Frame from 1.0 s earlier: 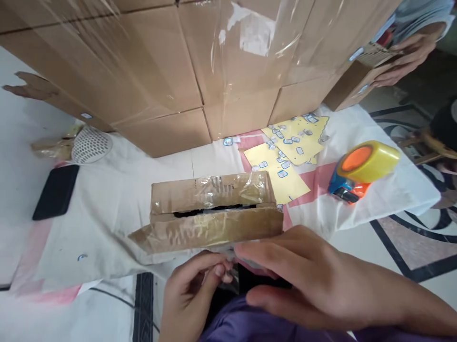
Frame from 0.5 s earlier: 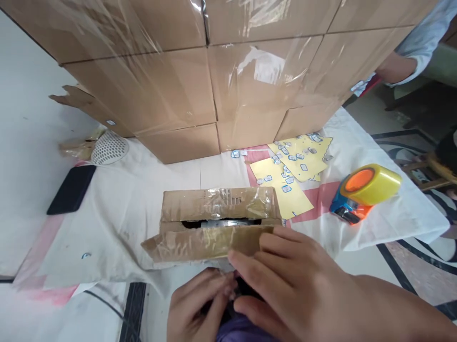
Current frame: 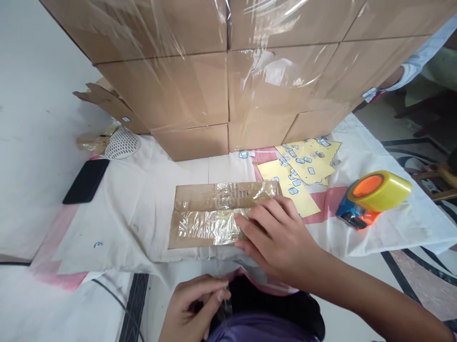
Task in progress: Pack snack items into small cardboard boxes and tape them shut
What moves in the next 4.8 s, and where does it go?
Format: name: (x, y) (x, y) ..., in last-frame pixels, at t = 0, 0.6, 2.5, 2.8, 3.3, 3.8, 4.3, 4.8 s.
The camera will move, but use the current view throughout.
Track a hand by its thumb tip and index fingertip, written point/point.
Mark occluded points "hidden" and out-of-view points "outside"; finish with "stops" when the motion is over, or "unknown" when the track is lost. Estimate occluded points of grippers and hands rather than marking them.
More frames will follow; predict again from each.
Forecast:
small cardboard box: (223, 215) (233, 218) (232, 216) (228, 217) (228, 212) stops
strip of clear tape: (227, 290) (244, 271) hidden (233, 212) (234, 209) (255, 232) (238, 207) (238, 206)
left hand: (220, 289)/(230, 283) (234, 275)/(245, 279) (223, 249)/(219, 223) (222, 251)/(218, 224) (229, 246)/(222, 216) (228, 245)/(220, 218) (234, 249)/(223, 219) (246, 248)/(248, 226)
right hand: (239, 237)/(237, 220) (250, 275)/(249, 285) unknown

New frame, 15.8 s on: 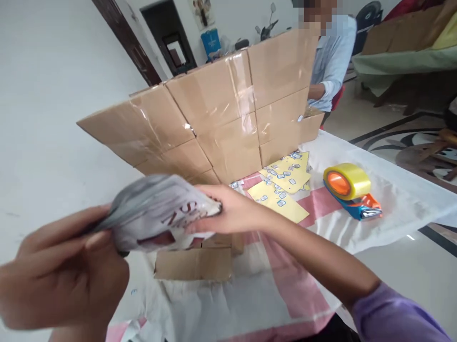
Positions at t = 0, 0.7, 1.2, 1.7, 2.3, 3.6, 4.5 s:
small cardboard box: (196, 258) (198, 248) (199, 240) (213, 239) (215, 241) (219, 231) (232, 215)
white printed snack packet: (163, 214) (182, 222) (190, 230) (214, 228) (214, 228) (214, 228) hidden
right hand: (187, 238)/(175, 201) (206, 229)/(198, 223) (197, 224)/(200, 225) (234, 212)/(228, 201) (226, 213)/(218, 200) (245, 185)/(237, 169) (259, 184)/(253, 178)

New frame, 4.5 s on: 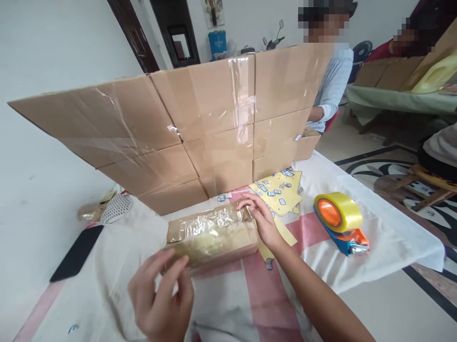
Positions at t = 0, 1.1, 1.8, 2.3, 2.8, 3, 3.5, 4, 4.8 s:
small cardboard box: (213, 239) (216, 237) (220, 241) (217, 237) (203, 241) (200, 237) (197, 246) (205, 247) hidden
strip of clear tape: hidden hidden hidden hidden hidden (181, 267) (173, 257) (188, 251) (46, 247)
left hand: (185, 260)/(187, 251) (208, 252)/(200, 232) (210, 234)/(206, 238) unknown
right hand: (248, 205)/(242, 197) (254, 213)/(245, 203) (256, 216)/(244, 204) (253, 222)/(243, 208) (194, 278)/(206, 279) (180, 268)/(191, 271) (169, 255)/(181, 264) (187, 229)/(206, 235) unknown

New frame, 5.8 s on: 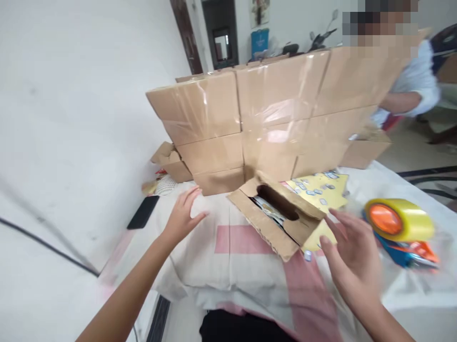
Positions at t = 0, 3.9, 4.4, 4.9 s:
blue and orange tape dispenser with yellow roll: (400, 231) (332, 323) (387, 294) (437, 267)
left hand: (208, 210)/(203, 193) outside outside (179, 309)/(180, 298)
right hand: (323, 239)/(335, 220) outside unknown

